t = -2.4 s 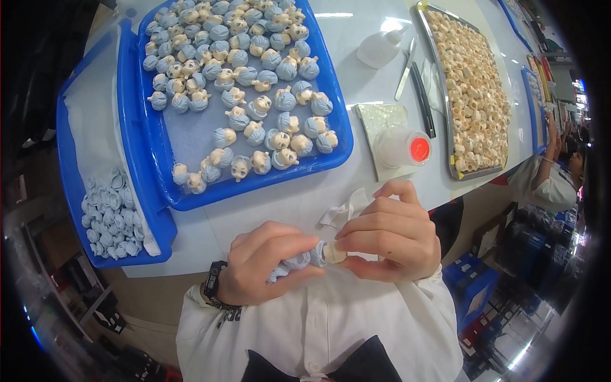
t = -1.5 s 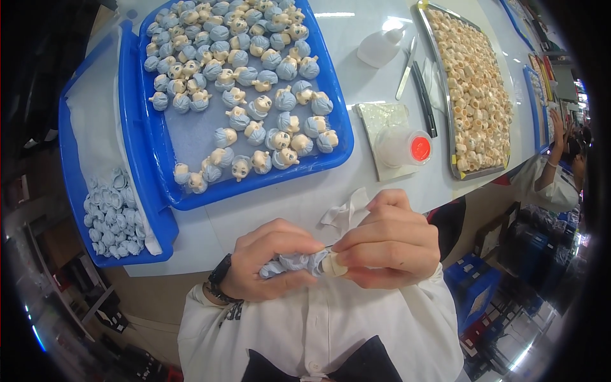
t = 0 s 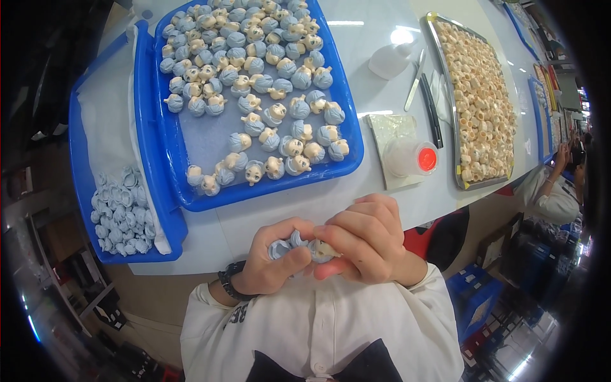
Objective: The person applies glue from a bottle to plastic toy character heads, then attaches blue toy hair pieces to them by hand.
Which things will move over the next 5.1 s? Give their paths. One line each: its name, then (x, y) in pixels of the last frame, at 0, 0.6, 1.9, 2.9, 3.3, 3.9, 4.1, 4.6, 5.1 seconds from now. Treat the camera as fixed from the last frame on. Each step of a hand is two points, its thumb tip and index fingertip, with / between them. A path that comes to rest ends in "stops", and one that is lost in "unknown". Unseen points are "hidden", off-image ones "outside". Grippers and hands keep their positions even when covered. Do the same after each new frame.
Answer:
bunch of blue toy hair pieces: (283, 248) (279, 254) (276, 248) (273, 252) (276, 251) (282, 254) (289, 260) (283, 266) (274, 266)
beige toy head: (324, 251) (320, 258) (257, 152) stops
blue toy hair piece: (314, 251) (310, 260) (248, 154) stops
beige toy head: hidden hidden hidden (429, 161) (426, 160) (431, 204) (357, 261) (334, 253) (319, 274)
blue toy hair piece: hidden hidden hidden (307, 249) (310, 249) (318, 247) (333, 247) (321, 252) (311, 272)
left hand: (304, 255)/(320, 240) (303, 262)/(314, 250) (256, 231)/(290, 207) (298, 259)/(309, 230) (303, 262)/(312, 230) (316, 265)/(313, 227) (328, 263)/(330, 227) (324, 270)/(323, 235) (311, 283)/(319, 250)
right hand: (311, 270)/(327, 229) (304, 276)/(316, 237) (474, 129)/(478, 122) (432, 167)/(443, 151) (426, 166)/(436, 149) (420, 209)/(445, 187) (360, 270)/(371, 248) (340, 264)/(342, 244) (313, 276)/(313, 255)

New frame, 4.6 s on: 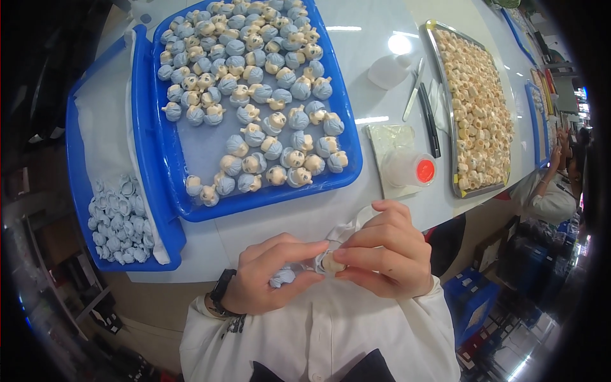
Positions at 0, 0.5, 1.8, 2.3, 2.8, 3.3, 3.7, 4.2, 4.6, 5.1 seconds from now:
bunch of blue toy hair pieces: (283, 277) (273, 276) (226, 276) (240, 264) (268, 272) (265, 272) hidden hidden hidden (274, 276)
beige toy head: (333, 264) (319, 284) (207, 151) stops
blue toy hair piece: (320, 263) (310, 283) (206, 160) stops
beige toy head: hidden hidden hidden hidden hidden hidden (496, 132) (463, 188) (450, 185) (428, 173)
left hand: (323, 280)/(322, 247) (310, 293)/(318, 261) (198, 267)/(244, 264) (205, 248)/(258, 254) (240, 281)/(284, 262) (240, 256)/(273, 252) outside unknown
right hand: (339, 275)/(341, 255) (312, 287)/(313, 267) (303, 231)/(282, 207) unknown

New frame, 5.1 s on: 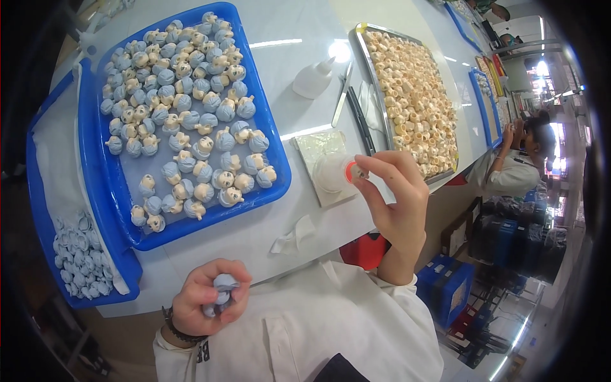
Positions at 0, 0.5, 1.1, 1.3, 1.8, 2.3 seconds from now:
bunch of blue toy hair pieces: (220, 294) (225, 282) (226, 288) (229, 275) stops
beige toy head: (359, 174) (355, 171) (366, 178) (373, 200) (270, 267) (266, 266)
blue toy hair piece: hidden (232, 264) (244, 264) (252, 264) (256, 269) (257, 267)
left hand: (204, 287)/(241, 277) (219, 273)/(245, 247) (220, 268)/(244, 243) (234, 270)/(251, 243) (250, 280)/(249, 246) (254, 279)/(256, 248)
right hand: (363, 179)/(362, 159) (359, 177)/(357, 163) (366, 190)/(372, 175) (357, 213)/(384, 191) (277, 280)/(273, 259) (272, 279)/(266, 256)

